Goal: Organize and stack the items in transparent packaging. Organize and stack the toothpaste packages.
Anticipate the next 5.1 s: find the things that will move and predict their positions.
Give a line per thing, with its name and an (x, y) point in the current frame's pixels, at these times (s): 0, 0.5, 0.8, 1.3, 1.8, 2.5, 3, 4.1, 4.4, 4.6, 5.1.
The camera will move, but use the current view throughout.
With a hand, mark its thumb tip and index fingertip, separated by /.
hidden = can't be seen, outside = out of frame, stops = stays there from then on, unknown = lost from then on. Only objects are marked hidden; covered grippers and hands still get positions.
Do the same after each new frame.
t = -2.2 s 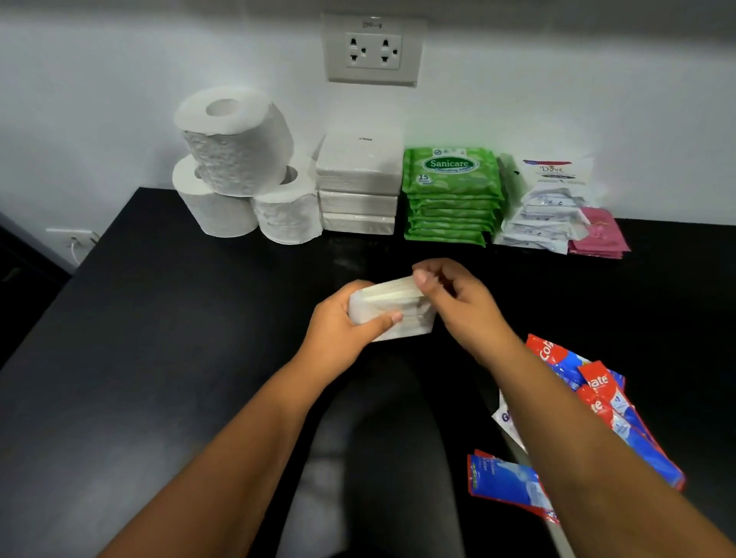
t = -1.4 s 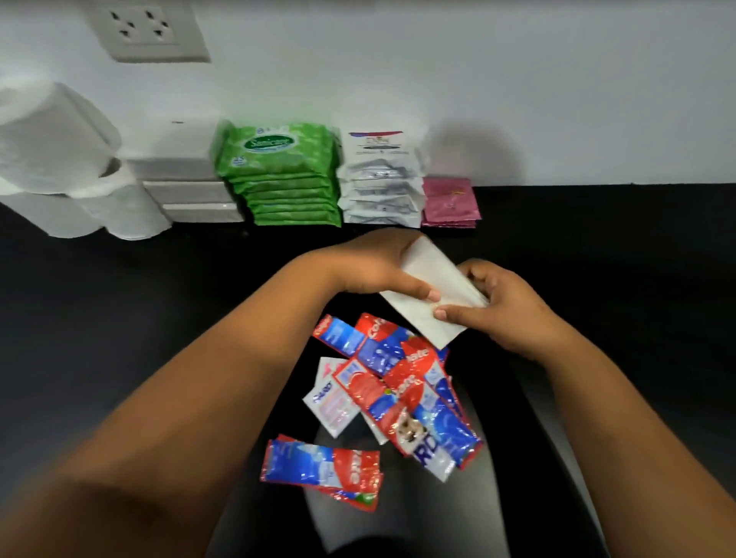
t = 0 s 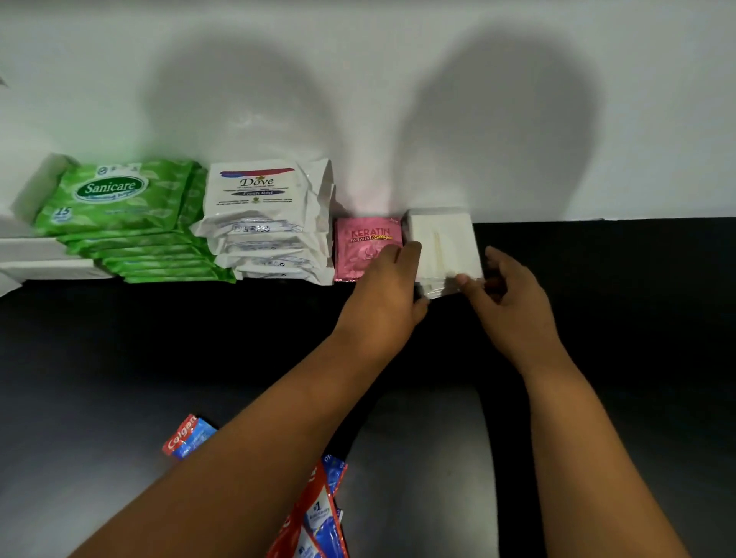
red and blue toothpaste sachet: (193, 438) (193, 438) (193, 438) (193, 438) (198, 466) (59, 517) (23, 489) outside stops
red and blue toothpaste sachet: (335, 472) (335, 472) (335, 472) (335, 472) (335, 472) (335, 472) (335, 472) (289, 431) (286, 433) (251, 429) (153, 416)
red and blue toothpaste sachet: (322, 514) (322, 514) (322, 514) (322, 514) (322, 514) (322, 514) (322, 514) (304, 492) (318, 507) (317, 482) (263, 463)
left hand: (423, 296)/(420, 248) (410, 289)/(418, 262) (413, 284)/(417, 257) (361, 318)/(358, 295) (194, 442)/(199, 422) (88, 476)/(83, 478) (74, 456)/(88, 436) (259, 456)/(270, 410) (246, 456)/(252, 431) (207, 443)/(212, 443) (103, 418)/(115, 414)
right hand: (458, 277)/(485, 248) (452, 291)/(477, 252) (458, 287)/(472, 257) (470, 321)/(494, 295) (283, 465)/(303, 448) (164, 459)/(175, 420) (157, 439)/(157, 411) (296, 504)/(325, 488) (312, 484)/(324, 478) (315, 456)/(321, 459) (266, 434)/(269, 437)

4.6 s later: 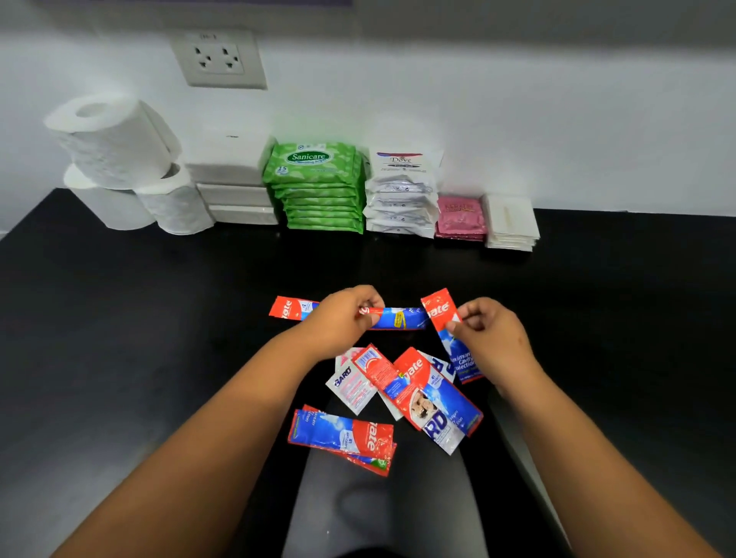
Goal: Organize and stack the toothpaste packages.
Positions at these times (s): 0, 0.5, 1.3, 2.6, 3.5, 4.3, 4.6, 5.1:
red and blue toothpaste sachet: (392, 318) (320, 307) (321, 313) hidden hidden hidden hidden hidden
red and blue toothpaste sachet: (452, 335) (420, 320) (395, 312) (312, 308) stops
red and blue toothpaste sachet: (396, 385) (396, 385) (396, 385) (396, 385) (396, 385) (394, 381) (397, 370) (379, 314)
left hand: (373, 316)/(379, 313) (301, 299)/(308, 298) (304, 307)/(309, 300) (281, 300)/(275, 288) (304, 319)/(308, 278) (371, 376)/(382, 341) (374, 365)/(377, 344) (360, 326)/(361, 329)
right hand: (447, 324)/(454, 321) (418, 306)/(422, 306) (395, 299)/(398, 294) (325, 322)/(327, 290) (342, 327)/(342, 283) (387, 407)/(394, 357) (400, 380)/(394, 363) (397, 302)/(411, 262)

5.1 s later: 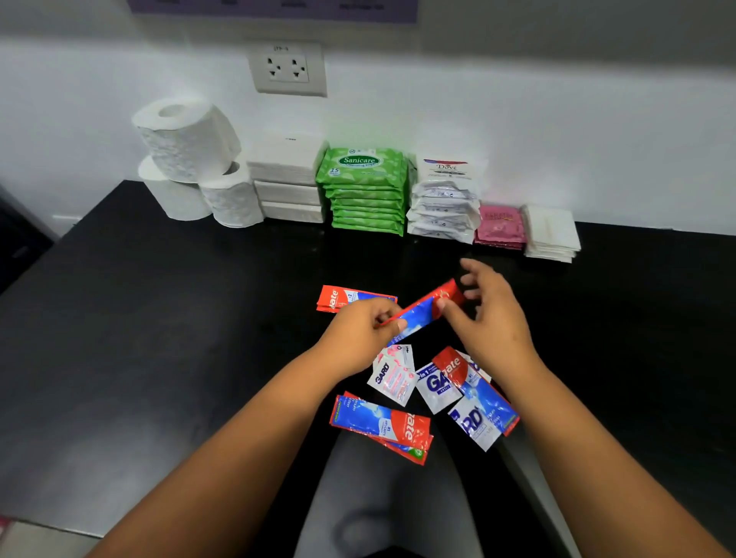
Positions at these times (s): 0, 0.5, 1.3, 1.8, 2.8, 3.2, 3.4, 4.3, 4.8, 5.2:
red and blue toothpaste sachet: (422, 311) (390, 299) (355, 288) (357, 294) (353, 309) (353, 309) (353, 309) (353, 309) hidden hidden
red and blue toothpaste sachet: (381, 422) (381, 422) (381, 422) (381, 422) (381, 422) (376, 419) (376, 419) (363, 300) stops
left hand: (404, 320)/(404, 324) (379, 296)/(379, 298) (323, 287)/(320, 284) (343, 321)/(348, 276) (354, 369)/(358, 331) (354, 434)/(366, 397) (355, 432)/(364, 398) (336, 297)/(327, 287) stops
right hand: (442, 300)/(457, 263) (395, 291)/(391, 295) (376, 305)/(374, 278) (371, 323)/(371, 279) (385, 366)/(380, 332) (384, 434)/(386, 407) (384, 435)/(388, 408) (391, 305)/(395, 293) stops

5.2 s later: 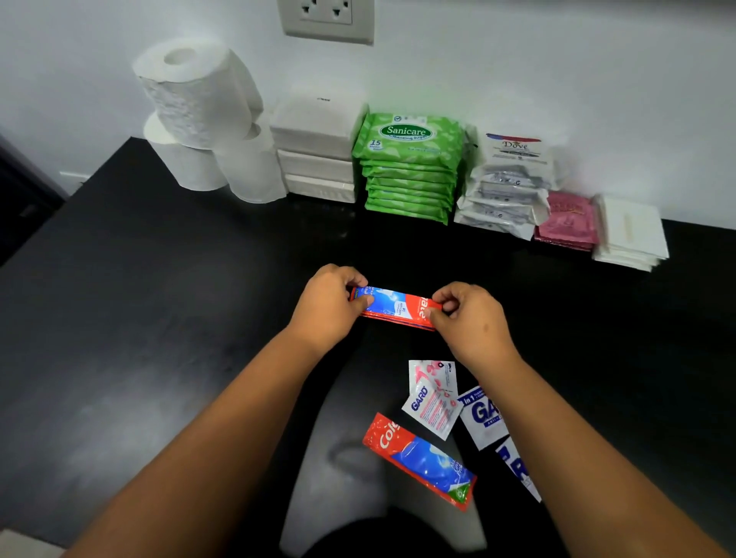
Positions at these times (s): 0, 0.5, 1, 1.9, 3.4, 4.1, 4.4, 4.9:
red and blue toothpaste sachet: (420, 461) (420, 461) (415, 464) (414, 461) (400, 304) (404, 317) stops
red and blue toothpaste sachet: (513, 406) (513, 406) (513, 406) (513, 406) (513, 406) (514, 400) (519, 398) (513, 375)
left hand: (368, 297)/(364, 283) (396, 367)/(397, 356) (394, 458)/(402, 418) (390, 442)/(389, 421) (366, 284)/(359, 272) (490, 386)/(496, 366) (506, 399)/(502, 354) (490, 369)/(497, 365)
right hand: (431, 307)/(435, 296) (420, 375)/(422, 363) (420, 458)/(419, 431) (419, 457)/(415, 423) (416, 318)/(415, 290) (517, 420)/(530, 393) (539, 436)/(551, 409) (538, 409)/(548, 402)

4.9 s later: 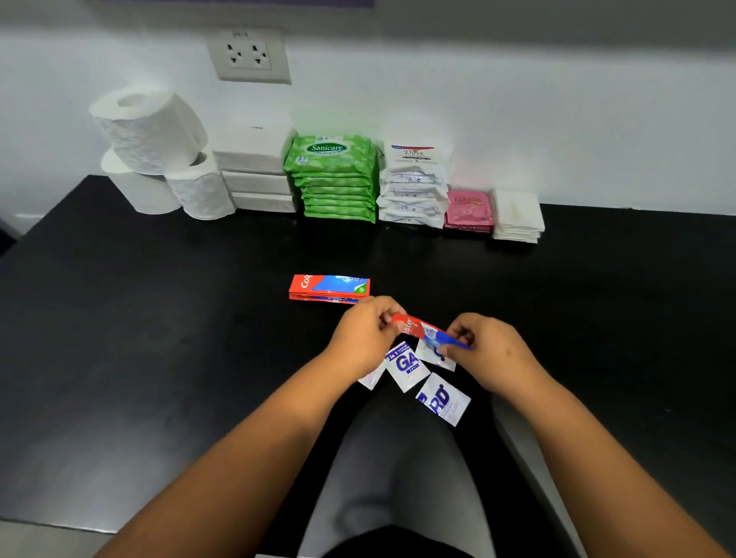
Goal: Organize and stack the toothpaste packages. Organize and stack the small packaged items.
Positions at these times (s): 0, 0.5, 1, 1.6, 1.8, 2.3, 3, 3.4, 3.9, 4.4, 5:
red and blue toothpaste sachet: (429, 333) (342, 272) (333, 289) (335, 289) (349, 287) (442, 266) (495, 248) stops
white and pink Gard sachet: (371, 375) (371, 375) (371, 375) (371, 375) (371, 375) (371, 375) (371, 375) (371, 375) (371, 375) (363, 363) (364, 333)
white sachet with blue RD lettering: (437, 356) (437, 356) (437, 356) (437, 356) (437, 356) (437, 356) (437, 356) (437, 356) (437, 356) (437, 345) (438, 319)
left hand: (402, 324)/(407, 319) (303, 265)/(302, 254) (296, 281)/(291, 270) (303, 301)/(306, 267) (316, 299)/(321, 268) (413, 279)/(416, 252) (468, 259)/(468, 238) (460, 267)/(448, 233) (395, 307)/(393, 292) (372, 366)/(349, 338) (350, 331)/(354, 324)
right hand: (441, 349)/(448, 343) (371, 273)/(379, 268) (359, 279)/(365, 273) (357, 305)/(355, 269) (374, 300)/(370, 269) (475, 285)/(467, 257) (525, 265)/(522, 236) (529, 280)/(544, 243) (440, 343)/(442, 311) (431, 360)/(436, 335) (438, 322)/(442, 305)

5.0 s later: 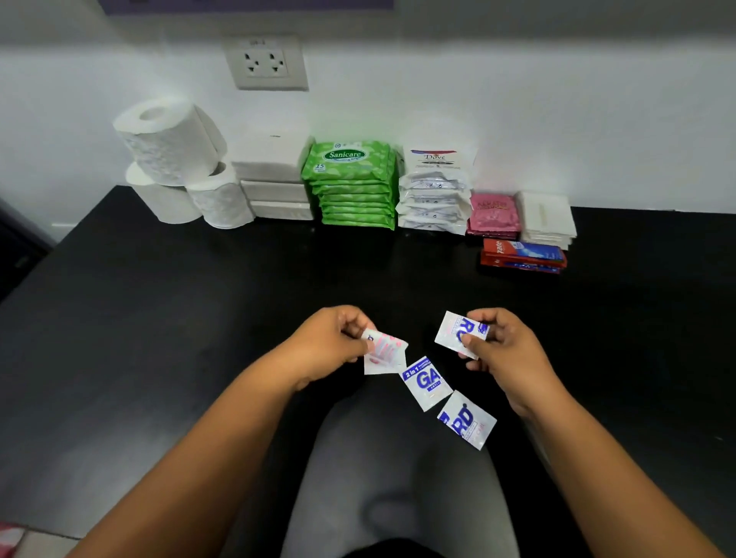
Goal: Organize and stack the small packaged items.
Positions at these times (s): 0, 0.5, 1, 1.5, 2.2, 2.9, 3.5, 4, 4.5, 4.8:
white and pink Gard sachet: (384, 349) (412, 301) (415, 299) hidden hidden hidden hidden hidden hidden hidden
white and pink Gard sachet: (384, 367) (384, 367) (384, 367) (384, 367) (384, 367) (383, 352) (368, 315) (376, 304) (421, 293) (419, 298)
white sachet with blue RD lettering: (462, 334) (475, 313) (461, 298) (416, 291) (415, 295) (409, 294) (409, 294) hidden hidden hidden
white sachet with blue GA lettering: (425, 383) (425, 383) (425, 383) (425, 383) (425, 383) (424, 374) (423, 293) (419, 297) hidden hidden
left hand: (370, 346)/(374, 339) (390, 302)/(401, 291) (415, 300)/(416, 283) (378, 295)/(384, 291) (378, 330)/(382, 323) (377, 350)/(380, 336) (363, 318)/(354, 309) (371, 304)/(363, 295) (418, 303)/(403, 276) (411, 310)/(411, 275)
right hand: (463, 337)/(467, 319) (480, 311)/(489, 295) (463, 295)/(469, 279) (419, 287)/(417, 272) (420, 289)/(418, 280) (422, 383)/(418, 353) (421, 293)/(428, 276) (421, 289)/(429, 276) (428, 283)/(433, 272) (428, 285)/(430, 275)

